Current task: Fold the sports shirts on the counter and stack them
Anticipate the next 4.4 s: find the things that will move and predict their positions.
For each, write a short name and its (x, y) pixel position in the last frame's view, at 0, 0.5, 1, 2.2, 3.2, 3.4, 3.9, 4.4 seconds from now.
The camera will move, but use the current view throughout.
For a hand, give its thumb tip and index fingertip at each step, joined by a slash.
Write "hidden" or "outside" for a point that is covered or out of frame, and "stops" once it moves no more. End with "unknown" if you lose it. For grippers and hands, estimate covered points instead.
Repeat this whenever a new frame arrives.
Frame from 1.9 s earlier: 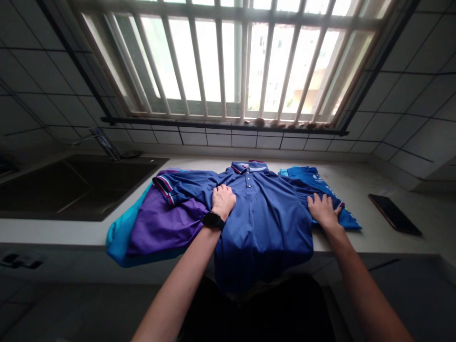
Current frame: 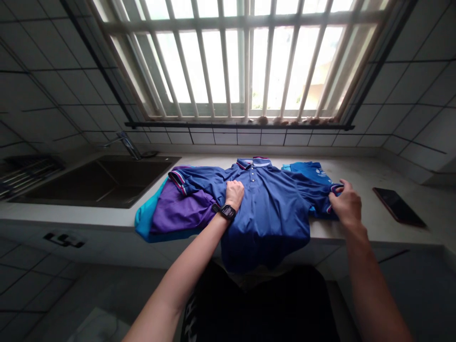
left hand: (240, 188)/(240, 187) (238, 185)/(239, 188) (238, 186)/(239, 187) (236, 187)/(237, 188) (236, 189)/(236, 189) (237, 191)/(237, 190) (184, 183)/(176, 190) (192, 179)/(187, 177)
right hand: (331, 192)/(336, 181) (280, 197)/(280, 191) (281, 185)/(279, 184) (264, 183)/(266, 176) (265, 183)/(263, 181) (261, 186)/(261, 179) stops

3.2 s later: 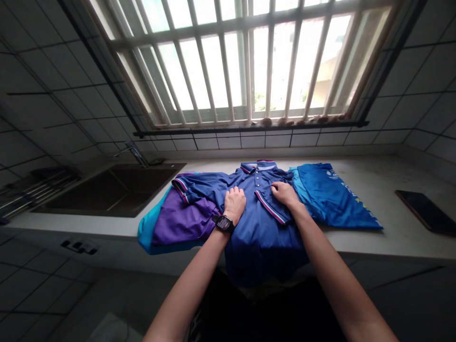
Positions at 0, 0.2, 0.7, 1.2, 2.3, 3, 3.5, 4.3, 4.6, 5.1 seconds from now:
purple and turquoise shirt pile: (182, 219) (182, 219) (182, 219) (182, 219) (182, 219) (182, 219) (182, 219) (190, 204) (190, 194) (188, 192)
left hand: (241, 195)/(241, 195) (242, 197)/(242, 196) (188, 190)/(180, 198) (195, 186)/(191, 185) (243, 199)/(240, 202) (246, 202)/(237, 206) (238, 196)/(239, 195) (194, 234)/(209, 214) (197, 217)/(208, 201) (230, 203)/(234, 196)
right hand: (272, 187)/(269, 185) (268, 191)/(267, 183) (268, 191)/(267, 184) (269, 191)/(267, 184) (266, 194)/(257, 191) (266, 199)/(257, 198) (271, 195)/(259, 191) (270, 189)/(261, 183) stops

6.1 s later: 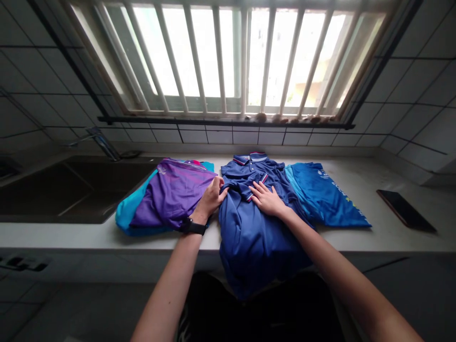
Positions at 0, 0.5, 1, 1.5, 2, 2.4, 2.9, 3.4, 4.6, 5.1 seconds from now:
navy polo shirt with striped trim: (259, 218) (258, 218) (251, 223) (252, 219) (250, 214) (249, 210) (250, 210) stops
right hand: (252, 195)/(247, 186) (253, 194)/(249, 186) (253, 194)/(249, 186) (253, 194)/(250, 186) (261, 191)/(261, 181) (274, 185)/(269, 181) (279, 182)/(277, 177) (285, 179)/(287, 170) (263, 192)/(258, 189) (266, 191)/(262, 189)

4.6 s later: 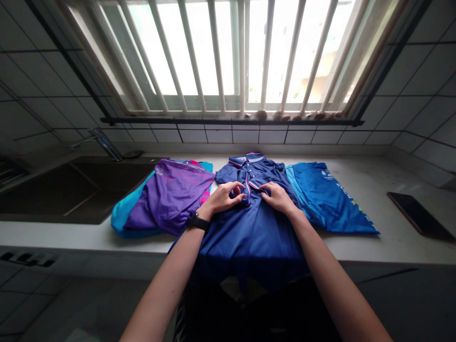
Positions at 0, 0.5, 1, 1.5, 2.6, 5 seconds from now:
left hand: (244, 196)/(244, 191) (231, 183)/(234, 180) (233, 203)/(252, 195) (248, 194)/(247, 195) (229, 185)/(228, 182) unknown
right hand: (262, 194)/(257, 190) (266, 192)/(261, 190) (270, 186)/(268, 185) (266, 187)/(265, 189) (265, 192)/(264, 184) (258, 172)/(258, 168)

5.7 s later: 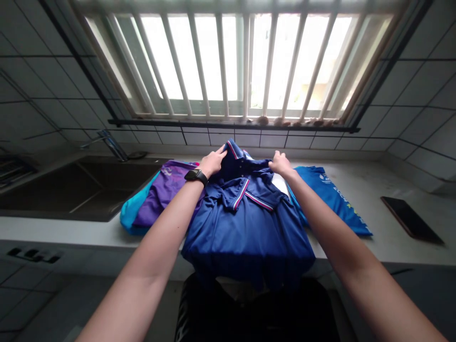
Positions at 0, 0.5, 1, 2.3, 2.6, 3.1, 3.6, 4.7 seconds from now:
navy polo shirt with striped trim: (248, 211) (247, 209) (250, 213) (248, 213) (249, 212) (248, 214) (250, 215) (267, 213)
folded bright blue sports shirt: (324, 198) (324, 198) (324, 198) (316, 196) (316, 197) (323, 198) (331, 198) (355, 203)
right hand: (270, 164)/(272, 158) (257, 190)/(268, 182) (270, 212)/(266, 199) (327, 199)/(332, 200) (327, 198)/(331, 201) (342, 192)/(343, 203) (341, 193)/(351, 196) (308, 198)/(299, 188)

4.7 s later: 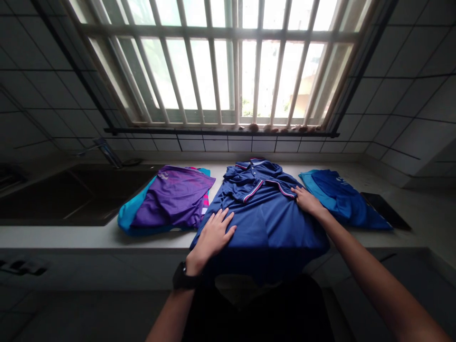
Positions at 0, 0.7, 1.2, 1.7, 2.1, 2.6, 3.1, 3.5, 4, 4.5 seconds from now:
left hand: (234, 226)/(235, 214) (247, 196)/(246, 191) (213, 183)/(213, 174) (228, 189)/(231, 186) (238, 192)/(233, 178) (228, 186)/(233, 177) (239, 188)/(241, 179) (225, 181)/(225, 184) (240, 194)/(240, 188) (248, 185)/(250, 184)
right hand: (297, 197)/(290, 188) (254, 196)/(250, 189) (264, 189)/(260, 185) (277, 188)/(273, 186) (273, 192)/(270, 190) (272, 193)/(268, 193) (272, 190)/(269, 191) (274, 189)/(273, 188) (258, 199)/(256, 193) (266, 187)/(261, 193)

